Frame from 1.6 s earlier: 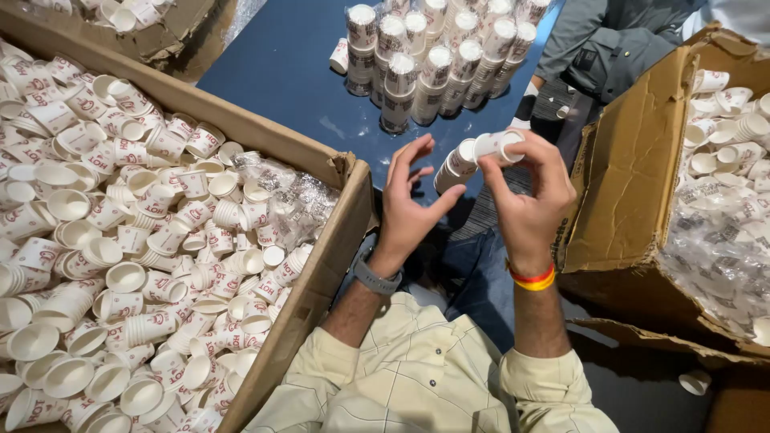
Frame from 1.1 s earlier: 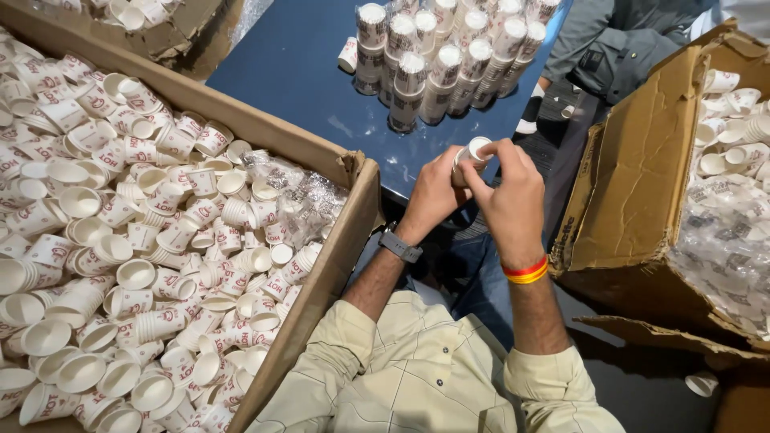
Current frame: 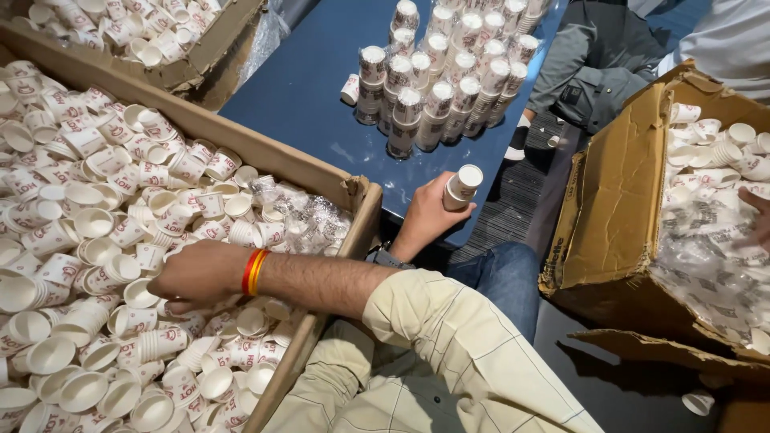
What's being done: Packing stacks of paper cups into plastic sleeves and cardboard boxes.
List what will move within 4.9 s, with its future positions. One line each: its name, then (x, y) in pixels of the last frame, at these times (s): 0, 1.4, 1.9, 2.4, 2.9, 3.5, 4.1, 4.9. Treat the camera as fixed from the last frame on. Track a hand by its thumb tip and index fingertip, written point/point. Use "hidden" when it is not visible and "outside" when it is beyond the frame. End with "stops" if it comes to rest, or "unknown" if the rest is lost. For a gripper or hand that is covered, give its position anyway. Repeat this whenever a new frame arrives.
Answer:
tall stack of paper cups: (461, 189) (460, 189) (460, 187) (463, 189) (457, 174) stops
clear plastic sleeve: hidden hidden hidden (282, 214) (500, 196) (463, 292) (461, 272) (439, 244)
left hand: (474, 205)/(462, 180) (471, 204)/(457, 187) (473, 206)/(459, 181) (475, 207)/(461, 180) (451, 230)/(431, 181) (453, 203)/(462, 195) (454, 213)/(461, 197) (449, 191)/(446, 187)
right hand: (171, 310)/(160, 289) (310, 240)/(317, 193) (292, 234)/(283, 224) (303, 211)/(314, 203) (556, 210)/(546, 218) outside outside (476, 210)/(471, 207)

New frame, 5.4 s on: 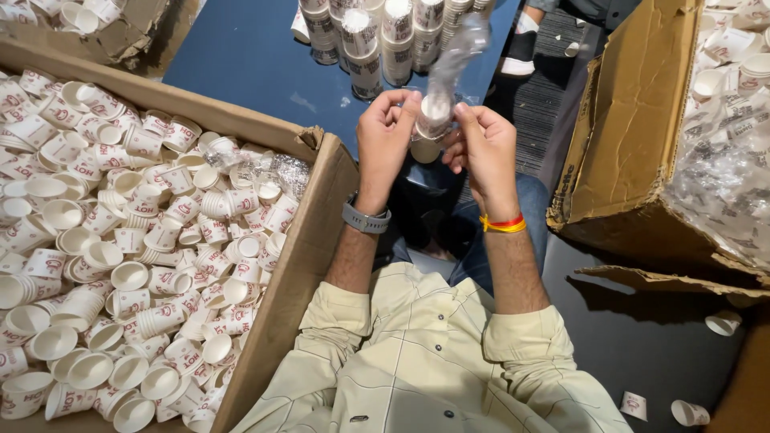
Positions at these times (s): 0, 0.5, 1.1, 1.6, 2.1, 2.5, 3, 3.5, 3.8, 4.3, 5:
tall stack of paper cups: (431, 125) (431, 125) (407, 139) (449, 145) (376, 130) (375, 164) (394, 153) (424, 162) (448, 158) outside hidden
clear plastic sleeve: (448, 78) (437, 116) (402, 127) (451, 157) (387, 142) (380, 162) (394, 149) (424, 157) (451, 156) outside hidden
left hand: (415, 99)/(416, 99) (411, 132)/(400, 125) (405, 117)/(416, 108) (453, 165)/(471, 149) (414, 157)/(409, 127) (437, 180)/(410, 144) (443, 176)/(424, 147) (474, 195)/(461, 163) (442, 194)/(439, 138) (446, 164)/(434, 135) (445, 166)/(435, 138)
right hand: (463, 109)/(454, 121) (444, 146)/(453, 150) (441, 204)/(456, 173) (458, 182)/(513, 161) (455, 230)/(470, 177) (449, 208)/(462, 189) (442, 211)/(463, 204) (456, 205)/(483, 189) (453, 214)/(473, 190) (518, 19)/(551, 4) (510, 25)/(514, 2)

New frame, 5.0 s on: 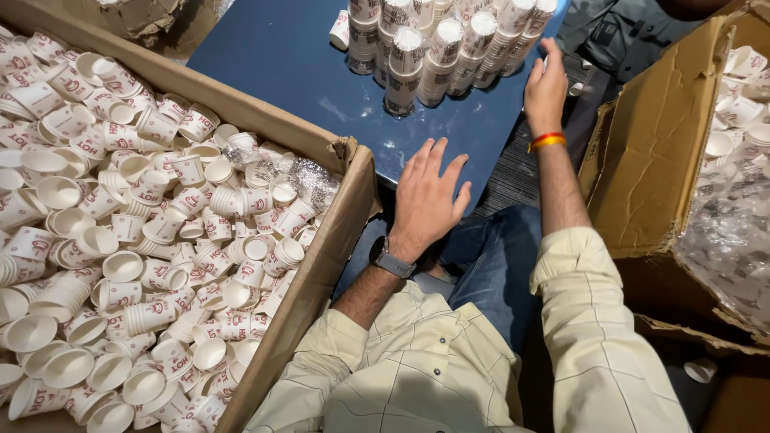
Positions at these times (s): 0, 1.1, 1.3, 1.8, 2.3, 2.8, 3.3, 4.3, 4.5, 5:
short stack of paper cups: hidden hidden hidden hidden (96, 242) (117, 251) (173, 216) (397, 132) (396, 132) (402, 119)
short stack of paper cups: hidden hidden hidden hidden hidden (150, 253) (203, 251) (441, 136) (446, 144) (440, 151)
left hand: (466, 184)/(461, 155) (456, 191)/(458, 159) (457, 192)/(459, 161) (459, 194)/(462, 163) (458, 193)/(461, 162) (459, 192)/(461, 162) (452, 201)/(449, 168) (429, 148)/(414, 126) (426, 143)/(410, 121) (407, 134)/(412, 111)
right hand: (540, 58)/(546, 38) (258, 284)/(228, 278) (252, 274)/(233, 262) (241, 265)/(227, 259) (231, 259)/(226, 255) (155, 247)/(141, 242) (228, 221)/(200, 200) (448, 151)/(466, 148) (434, 165)/(465, 118) (428, 178)/(478, 125)

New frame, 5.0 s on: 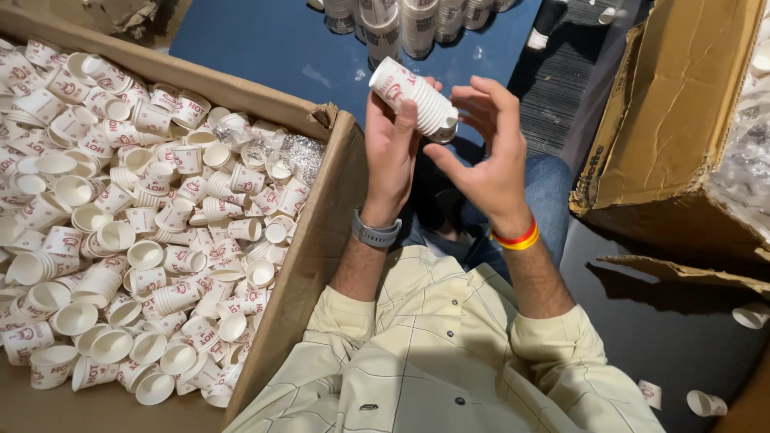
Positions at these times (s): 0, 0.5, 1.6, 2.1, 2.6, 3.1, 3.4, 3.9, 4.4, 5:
short stack of paper cups: (399, 89) (377, 99) (420, 110) (403, 96) (381, 102) (444, 107) (454, 114) (462, 106) (463, 100) (455, 101)
short stack of paper cups: (436, 117) (459, 105) (457, 123) (441, 109) (449, 121) (449, 121) hidden hidden hidden hidden
few nested white paper cups: hidden hidden hidden (428, 142) (435, 162) (519, 135) (521, 73) (464, 101) hidden hidden
left hand: (401, 104)/(405, 79) (400, 117)/(367, 77) (439, 123)/(412, 89) (432, 106)/(400, 81) (408, 113)/(385, 92) (464, 119)/(436, 88) (473, 133)/(447, 98) (457, 136)/(443, 88) (464, 127)/(436, 91) (449, 128)/(422, 93)
right hand: (428, 147)/(474, 83) (446, 130)/(469, 87) (430, 136)/(452, 102) (434, 129)/(443, 100) (449, 185)/(476, 149) (522, 139)/(530, 115) (500, 87)/(540, 44) (438, 138)/(472, 70) (261, 265)/(227, 248) (213, 213)/(213, 210)

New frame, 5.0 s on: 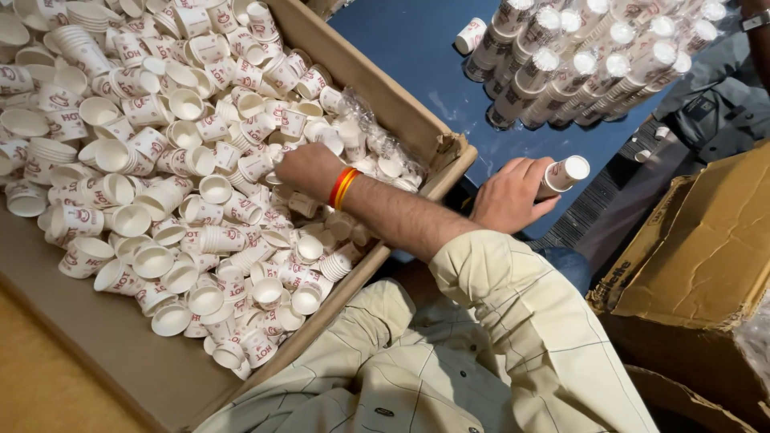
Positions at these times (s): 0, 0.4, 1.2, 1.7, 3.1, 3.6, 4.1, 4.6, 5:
short stack of paper cups: (561, 177) (566, 176) (566, 176) (566, 176) (566, 176) (566, 176) (574, 190) (573, 172) (590, 192)
small bunch of nested paper cups: hidden (359, 179) (583, 228) (610, 171) (641, 236) (617, 238) (643, 187) hidden hidden
white paper cup with red print: hidden hidden (614, 236) (528, 313) hidden hidden hidden hidden hidden
left hand: (555, 200)/(550, 161) (560, 213)/(533, 146) (591, 249)/(597, 207) (626, 186)/(623, 150) (650, 269)/(675, 196) (614, 213)/(617, 161) (652, 211)/(656, 166) (588, 188)/(578, 146) (548, 168)/(536, 128)
right hand: (294, 178)/(294, 175) (382, 202)/(391, 148) (591, 256)/(633, 234) (549, 309)/(542, 301) (644, 253)/(642, 243) (644, 257)/(634, 247) (642, 249)/(632, 242) (349, 255)/(348, 231) (291, 132)/(242, 107)

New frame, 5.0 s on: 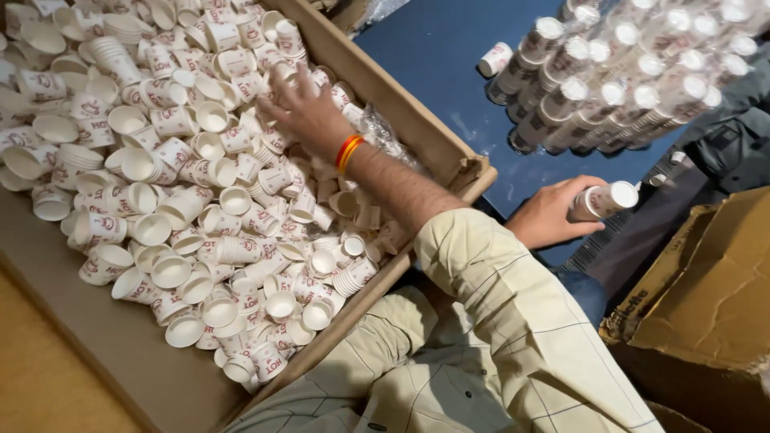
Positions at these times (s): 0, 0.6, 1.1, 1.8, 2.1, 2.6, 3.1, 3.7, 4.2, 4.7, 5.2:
short stack of paper cups: (600, 202) (599, 179) (602, 185) (603, 192) (598, 190) (602, 193) (603, 190) (592, 196) (604, 189) (606, 190) (605, 197)
few nested paper cups: hidden hidden hidden (671, 195) (641, 193) (624, 180) (624, 179) hidden hidden hidden hidden
white paper cup with red print: hidden hidden hidden (660, 255) (626, 245) (672, 221) (699, 199) (635, 186) (625, 181) (628, 182) (624, 191)
left hand: (561, 175)/(552, 133) (603, 186)/(602, 136) (599, 210)/(605, 168) (610, 219)/(616, 176) (608, 216)/(615, 175) (610, 221)/(614, 177) (615, 211)/(617, 161) (605, 214)/(612, 167) (608, 215)/(611, 171) (609, 215)/(611, 172) (608, 221)/(609, 178)
right hand: (300, 122)/(251, 92) (298, 81)/(303, 68) (300, 124)/(302, 121) (692, 215)/(670, 212) (653, 211)/(638, 210) (705, 212)/(687, 208) (694, 205)/(724, 195) (623, 186)/(652, 171) (316, 186)/(302, 161) (295, 175)/(306, 162) (344, 216)/(352, 175)

